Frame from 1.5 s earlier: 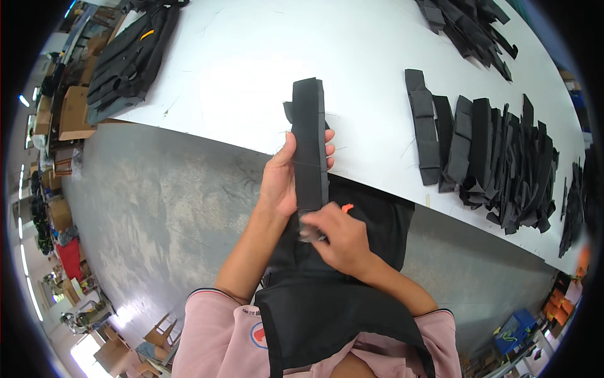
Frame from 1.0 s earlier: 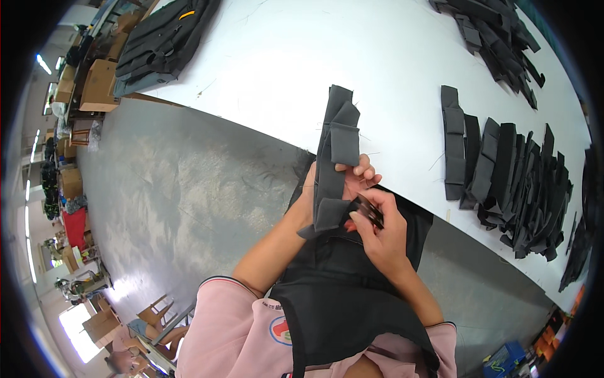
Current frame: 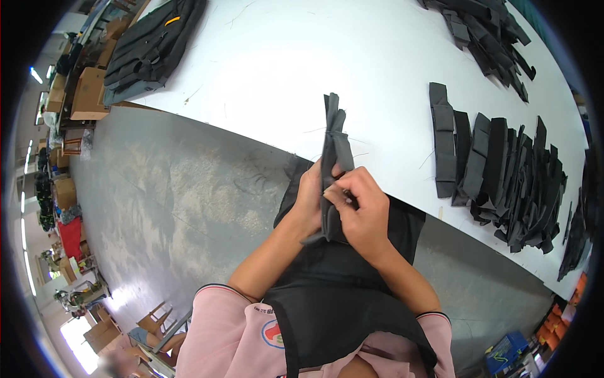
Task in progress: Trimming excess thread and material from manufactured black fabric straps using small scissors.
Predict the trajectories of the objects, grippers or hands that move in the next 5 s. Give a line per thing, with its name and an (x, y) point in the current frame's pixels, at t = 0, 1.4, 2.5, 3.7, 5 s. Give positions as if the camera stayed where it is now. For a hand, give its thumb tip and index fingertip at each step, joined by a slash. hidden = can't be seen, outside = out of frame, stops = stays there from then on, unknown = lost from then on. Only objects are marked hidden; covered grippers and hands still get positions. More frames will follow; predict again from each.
black fabric strap: (332, 165) (349, 189) (357, 208) (360, 188) (359, 200)
small thread snips with orange cord: (347, 197) (382, 193) (410, 174) (415, 178) (405, 203)
left hand: (327, 154)/(333, 172) (342, 165)/(362, 166) (358, 177)/(375, 173) (370, 189)/(376, 164) (369, 184)/(375, 186)
right hand: (332, 188)/(337, 186) (362, 194)/(374, 179) (402, 176)/(411, 162) (402, 176)/(407, 168) (400, 205)/(408, 195)

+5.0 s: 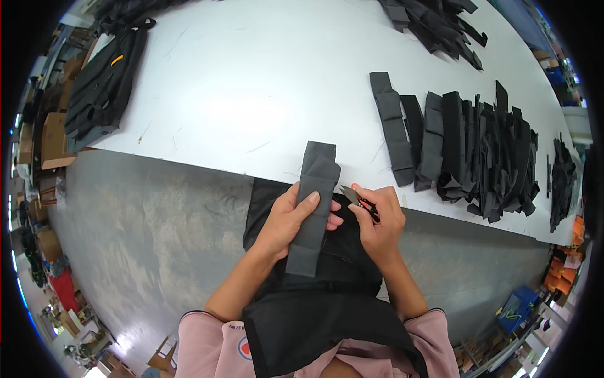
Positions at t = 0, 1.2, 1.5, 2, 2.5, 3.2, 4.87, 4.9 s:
black fabric strap: (312, 208) (316, 202) (315, 201) (315, 203) (324, 196) (318, 194) (312, 185) (312, 185)
small thread snips with orange cord: (360, 201) (334, 197) (331, 195) (343, 200) (355, 203) (354, 186) (340, 207) (342, 209)
left hand: (317, 191)/(327, 190) (324, 201)/(328, 191) (323, 201)/(327, 193) (325, 202)/(329, 194) (320, 198)/(329, 197) (318, 196)/(326, 195) (304, 191)/(318, 184) (305, 191)/(319, 185)
right hand: (354, 204)/(360, 193) (335, 203)/(337, 188) (334, 200)/(333, 186) (341, 199)/(343, 189) (332, 201)/(339, 189) (340, 189)/(351, 166) (339, 213)/(340, 198) (340, 214)/(342, 199)

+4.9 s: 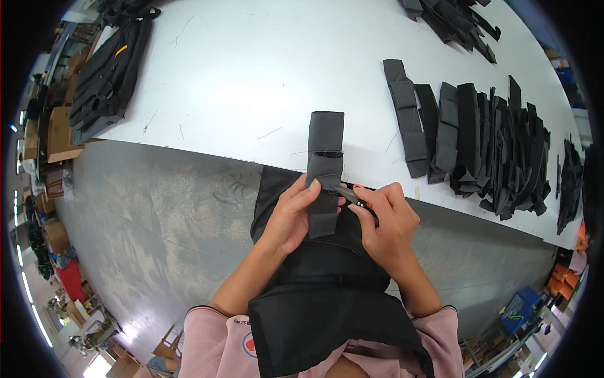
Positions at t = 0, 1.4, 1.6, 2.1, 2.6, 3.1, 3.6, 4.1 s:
black fabric strap: (325, 174) (327, 182) (326, 189) (331, 198) (331, 202) (328, 192) (330, 186) (331, 186)
small thread snips with orange cord: (356, 199) (351, 197) (342, 199) (341, 206) (338, 210) (339, 221) (378, 187) (372, 186)
left hand: (318, 180)/(331, 174) (320, 188)/(327, 184) (318, 196)/(325, 196) (326, 210)/(329, 211) (328, 214)/(329, 215) (327, 198)/(333, 198) (328, 195)/(335, 188) (329, 195)/(334, 185)
right hand: (354, 205)/(356, 189) (348, 203)/(353, 191) (345, 207)/(347, 194) (348, 213)/(344, 198) (351, 216)/(343, 202) (339, 213)/(338, 195) (373, 192)/(382, 176) (372, 190)/(375, 177)

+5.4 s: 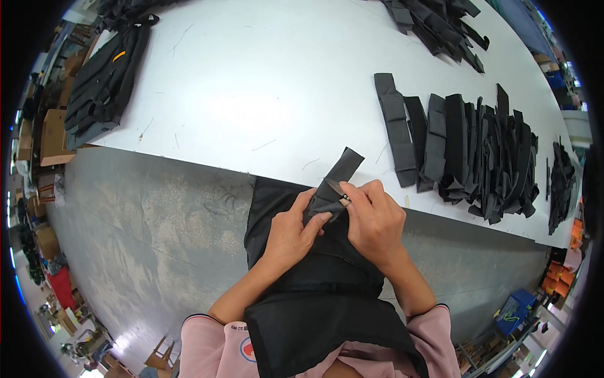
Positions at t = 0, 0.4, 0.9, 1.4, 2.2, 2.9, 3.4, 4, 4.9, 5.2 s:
black fabric strap: (327, 197) (327, 195) (329, 193) (318, 181) (292, 158) (293, 157) (296, 166) stops
small thread snips with orange cord: (343, 194) (363, 186) (368, 177) (342, 207) (354, 217) (337, 226) (315, 258) (329, 214) (314, 217) (317, 220)
left hand: (328, 214)/(317, 192) (325, 204)/(328, 193) (328, 198)/(332, 188) (310, 184)/(315, 172) (285, 151)/(299, 151) (282, 147)/(299, 146) (290, 148)/(303, 145) (294, 157)/(304, 152) (289, 159)/(306, 157) (287, 161)/(305, 157)
right hand: (349, 201)/(349, 184) (357, 188)/(361, 176) (342, 177)/(351, 166) (325, 208)/(330, 206) (338, 212)/(330, 207) (331, 232)/(335, 216) (323, 245)/(310, 236) (333, 218)/(333, 207) (321, 222)/(317, 210) (327, 226)/(321, 215)

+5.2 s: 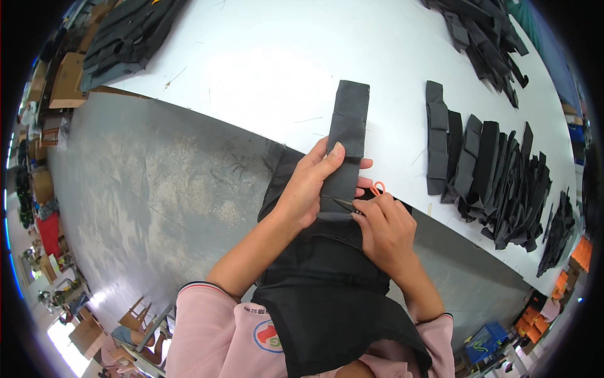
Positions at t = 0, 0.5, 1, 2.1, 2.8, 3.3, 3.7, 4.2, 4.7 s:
black fabric strap: (345, 153) (346, 159) (351, 185) (347, 196) (348, 197) (349, 200) (353, 185) (348, 165) (342, 179)
small thread snips with orange cord: (352, 208) (352, 218) (372, 187) (388, 203) (383, 208) (374, 199) (350, 242) (388, 208) (391, 190)
left hand: (339, 141)/(352, 142) (339, 146)/(355, 144) (347, 187)/(352, 162) (356, 201)/(361, 176) (354, 204)/(358, 192) (357, 205)/(361, 194) (357, 136)/(368, 140) (340, 157)/(328, 149) (349, 180)/(344, 182)
right hand: (359, 216)/(359, 204) (355, 224)/(357, 214) (374, 187)/(369, 165) (384, 209)/(393, 194) (382, 210)/(390, 197) (373, 205)/(379, 190) (359, 239)/(353, 221) (360, 211)/(359, 197) (381, 189)/(394, 175)

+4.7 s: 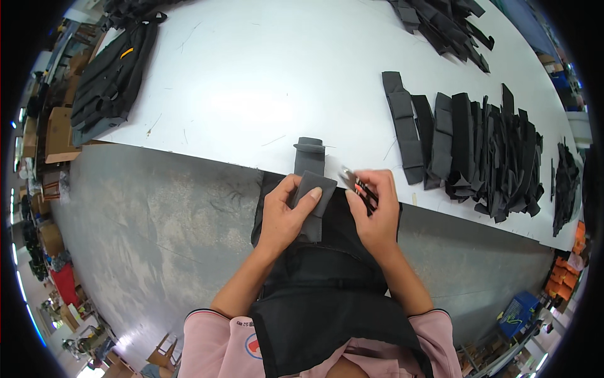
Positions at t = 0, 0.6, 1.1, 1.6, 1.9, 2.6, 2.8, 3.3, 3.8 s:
black fabric strap: (311, 189) (319, 190) (324, 202) (317, 203) (317, 204) (318, 206) (317, 206) (320, 208) (322, 196)
small thread snips with orange cord: (360, 189) (357, 198) (349, 168) (357, 217) (352, 217) (339, 221) (339, 220) (356, 219) (376, 235)
left hand: (317, 189)/(314, 191) (325, 189)/(323, 196) (323, 187)/(332, 190) (314, 177)/(322, 186) (314, 179)/(318, 191) (318, 180)/(319, 199) (319, 181)/(319, 199) (322, 180)/(326, 196) (280, 180)/(297, 188)
right hand: (350, 190)/(359, 174) (347, 205)/(350, 182) (331, 169)/(333, 177) (351, 223)/(357, 207) (354, 221)/(353, 208) (341, 224)/(341, 211) (339, 223)/(341, 213) (347, 225)/(352, 210) (351, 240)/(348, 242)

